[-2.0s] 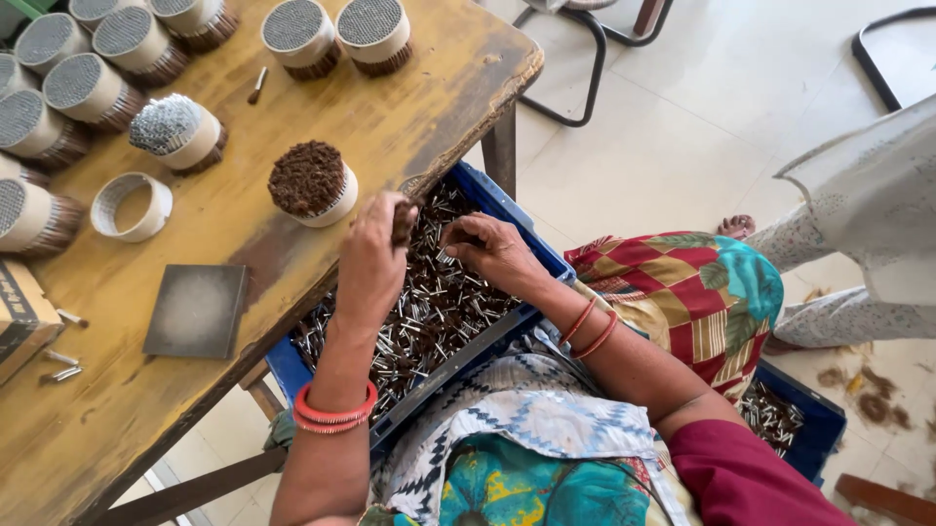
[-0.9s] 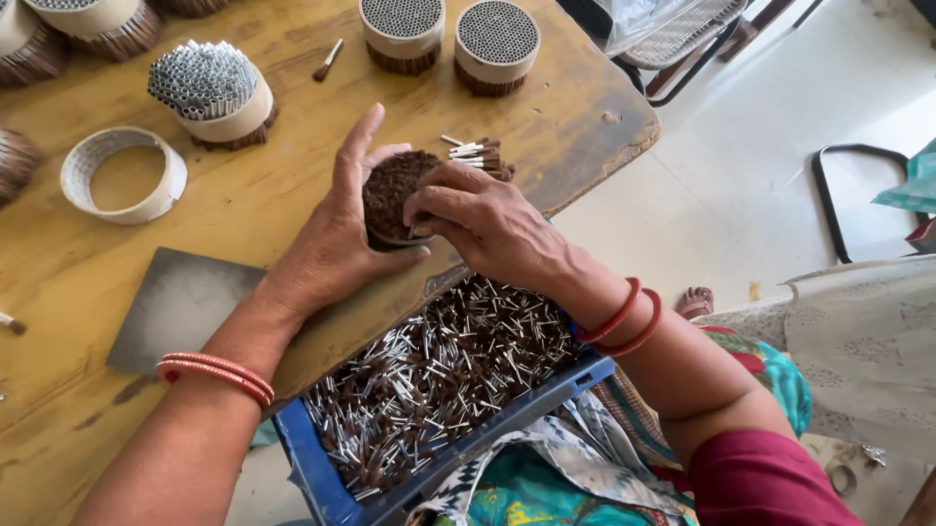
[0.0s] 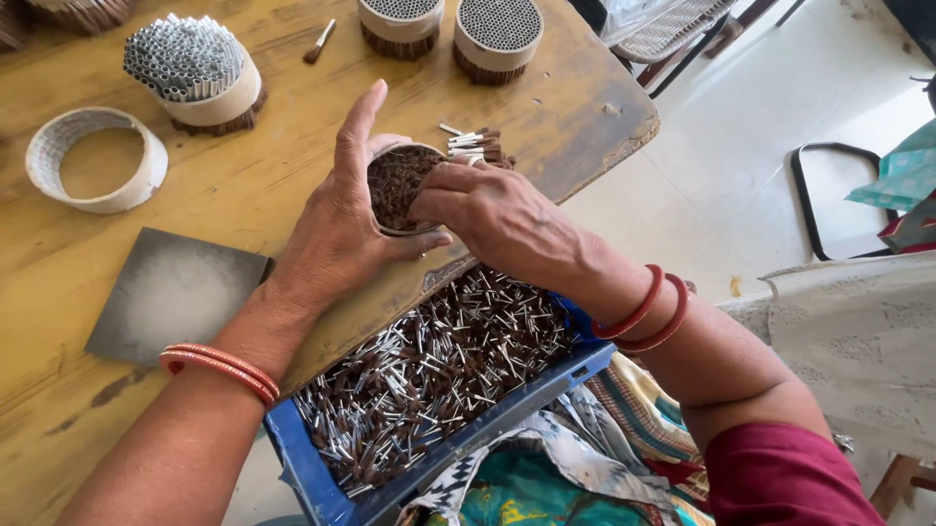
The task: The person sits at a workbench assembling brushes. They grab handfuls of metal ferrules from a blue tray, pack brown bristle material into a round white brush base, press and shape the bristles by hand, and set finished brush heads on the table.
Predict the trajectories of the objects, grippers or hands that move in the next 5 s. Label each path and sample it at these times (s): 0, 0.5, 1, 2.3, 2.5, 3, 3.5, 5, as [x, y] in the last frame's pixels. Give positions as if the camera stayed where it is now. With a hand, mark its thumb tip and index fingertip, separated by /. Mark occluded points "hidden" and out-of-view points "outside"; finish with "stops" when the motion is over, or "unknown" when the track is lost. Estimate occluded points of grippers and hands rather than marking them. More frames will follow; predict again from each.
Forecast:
brown bristle bundle in white ring: [405, 188] [389, 161] [396, 198] [377, 191] [372, 194] [370, 167] [379, 172] [379, 172]
left hand: [449, 246]/[363, 83] [441, 222]/[318, 81] [440, 250]/[342, 92] [420, 246]/[328, 84] [421, 245]/[326, 79] [414, 211]/[305, 85] [372, 175]/[291, 80] [389, 183]/[360, 120]
right hand: [431, 212]/[417, 207] [472, 173]/[436, 46] [392, 291]/[357, 133] [409, 206]/[404, 147] [383, 299]/[354, 155] [483, 176]/[462, 144] [500, 186]/[486, 168] [450, 179]/[447, 171]

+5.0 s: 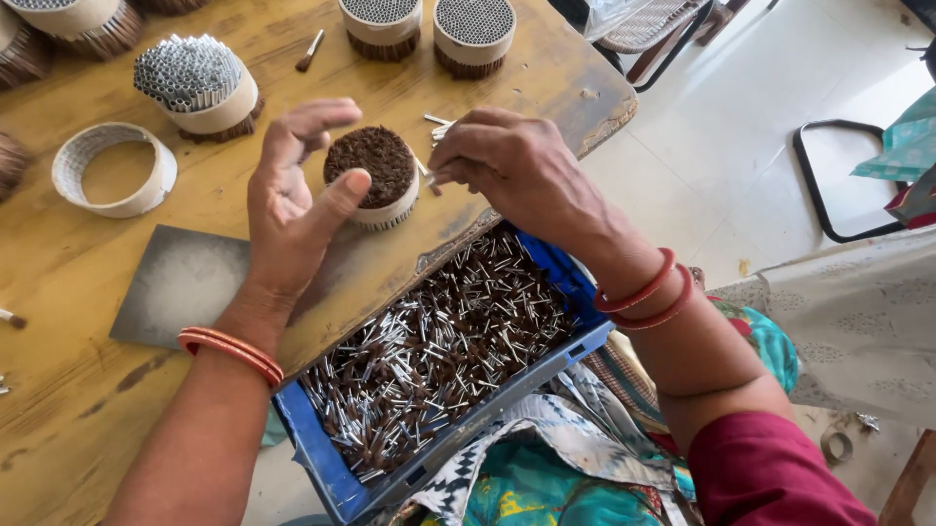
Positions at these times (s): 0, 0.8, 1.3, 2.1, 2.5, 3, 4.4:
brown bristle bundle in white ring: [373, 175] [388, 187] [394, 191] [371, 195] [375, 181] [378, 196] [363, 214]
left hand: [378, 185]/[346, 126] [421, 241]/[398, 127] [430, 249]/[385, 116] [427, 228]/[332, 97] [425, 230]/[310, 100] [417, 248]/[326, 108] [353, 254]/[334, 168]
right hand: [435, 176]/[432, 169] [419, 195]/[391, 197] [411, 219]/[404, 221] [391, 290]/[354, 148] [406, 187]/[391, 78] [397, 256]/[371, 123] [400, 268]/[342, 153]

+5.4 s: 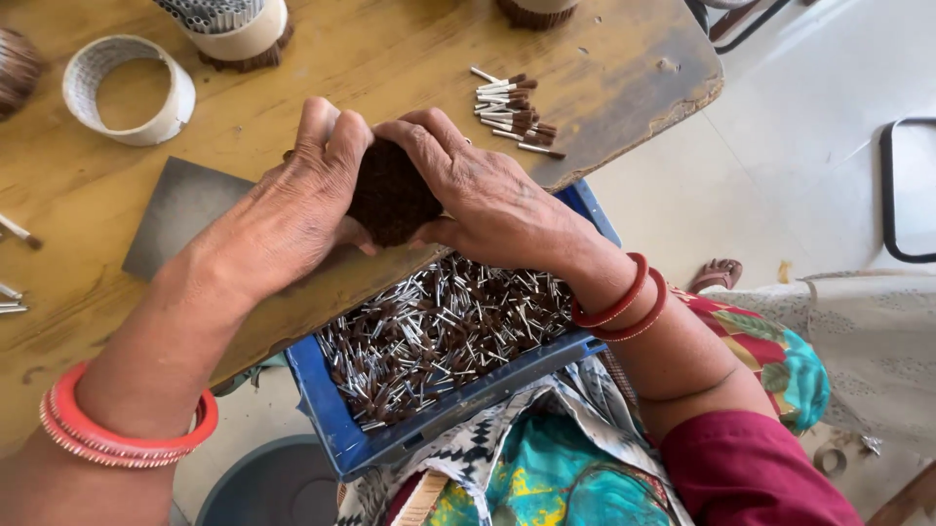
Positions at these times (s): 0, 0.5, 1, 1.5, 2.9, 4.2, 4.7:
brown bristle bundle in white ring: [392, 190] [391, 174] [396, 175] [386, 180] [258, 224] [273, 223] [263, 213]
left hand: [374, 160]/[365, 144] [383, 225]/[369, 142] [389, 231]/[364, 141] [387, 240]/[367, 144] [339, 282]/[238, 223] [326, 266]/[210, 207] [323, 259]/[219, 203]
right hand: [418, 247]/[386, 130] [412, 222]/[391, 128] [418, 228]/[387, 124] [415, 234]/[386, 138] [577, 307]/[569, 291] [575, 302]/[567, 285] [575, 300]/[567, 283]

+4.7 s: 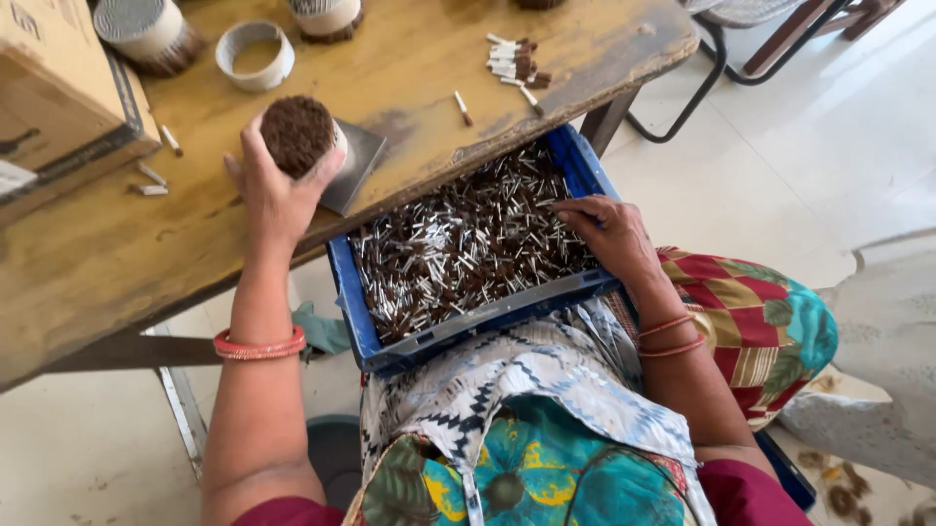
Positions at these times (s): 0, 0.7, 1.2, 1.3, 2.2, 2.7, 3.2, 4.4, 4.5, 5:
brown bristle bundle in white ring: [303, 137] [306, 143] [318, 131] [326, 130] [585, 9] stops
empty white ring: [254, 56] [254, 56] [254, 56] [254, 56] [254, 56] [251, 57] [393, 86] [406, 129] [398, 128] [395, 129]
left hand: [343, 157]/[266, 109] [351, 161]/[267, 105] [358, 157]/[288, 105] [368, 144]/[303, 91] outside [282, 70]/[218, 46] [424, 125]/[367, 43] [424, 159]/[357, 87] [415, 153]/[356, 96] [390, 155]/[357, 106]
right hand: [562, 213]/[557, 200] [561, 214]/[558, 201] [561, 214]/[557, 203] [561, 215]/[556, 203] [572, 225]/[564, 213] [560, 226]/[553, 214] [555, 218]/[552, 205] [550, 225]/[545, 215] [550, 224]/[545, 215] [549, 232]/[543, 222]

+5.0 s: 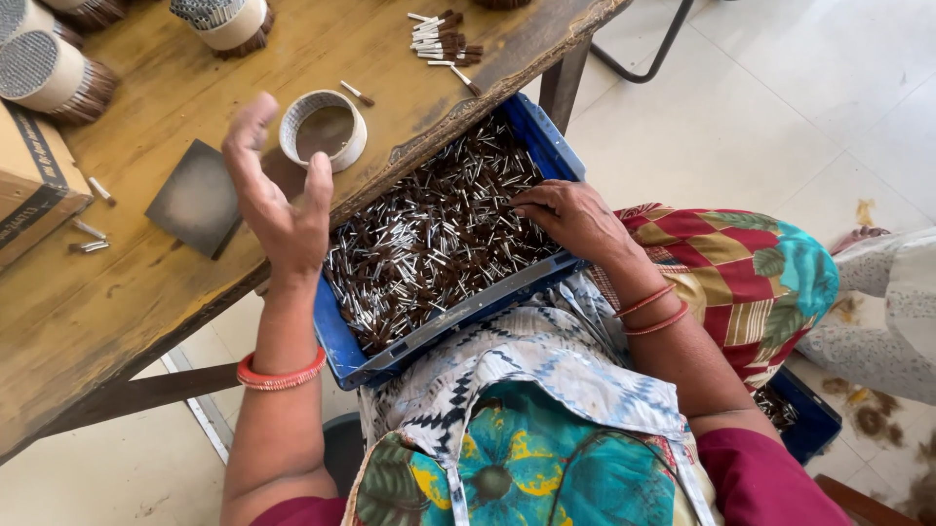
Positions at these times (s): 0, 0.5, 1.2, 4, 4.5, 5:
left hand: [332, 164]/[283, 120] [598, 340]/[596, 326] [615, 409]/[655, 410] unknown
right hand: [522, 213]/[515, 203] [525, 248]/[528, 247] [514, 243]/[519, 237] [516, 241]/[521, 234] [516, 244]/[521, 240] [517, 247]/[517, 230]

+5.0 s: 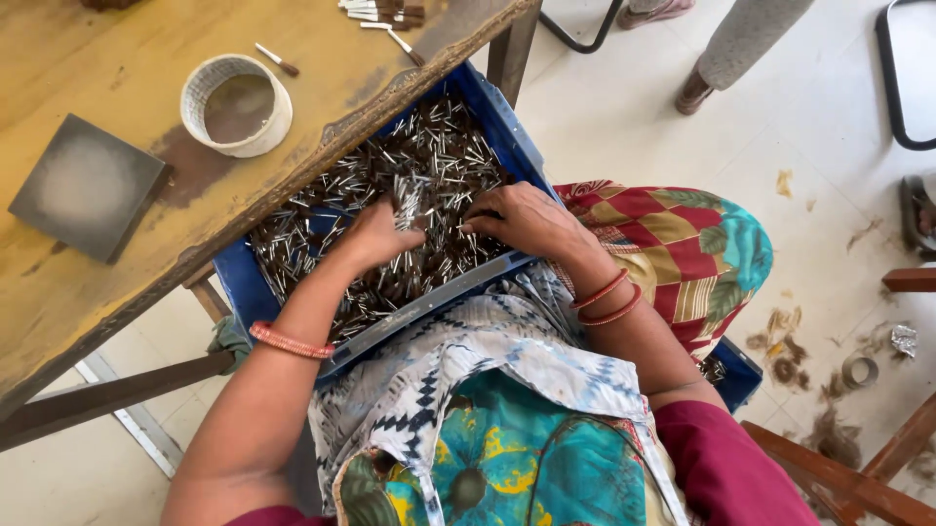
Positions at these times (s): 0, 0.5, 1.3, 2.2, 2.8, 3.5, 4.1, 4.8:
handful of metal ferrules with bristles: [411, 202] [410, 208] [420, 223] [396, 182] [412, 215] [407, 209] [407, 195] [401, 200]
left hand: [421, 240]/[408, 217] [431, 215]/[434, 205] [419, 204]/[424, 193] [409, 172]/[423, 182] [409, 179]/[420, 183] [423, 200]/[425, 191] [426, 212]/[423, 189] [424, 214]/[422, 192]
right hand: [467, 231]/[467, 213] [434, 196]/[421, 175] [434, 191]/[412, 175] [422, 205]/[412, 190] [428, 179]/[415, 161] [433, 180]/[416, 165] [432, 206]/[410, 194] [424, 218]/[404, 191]

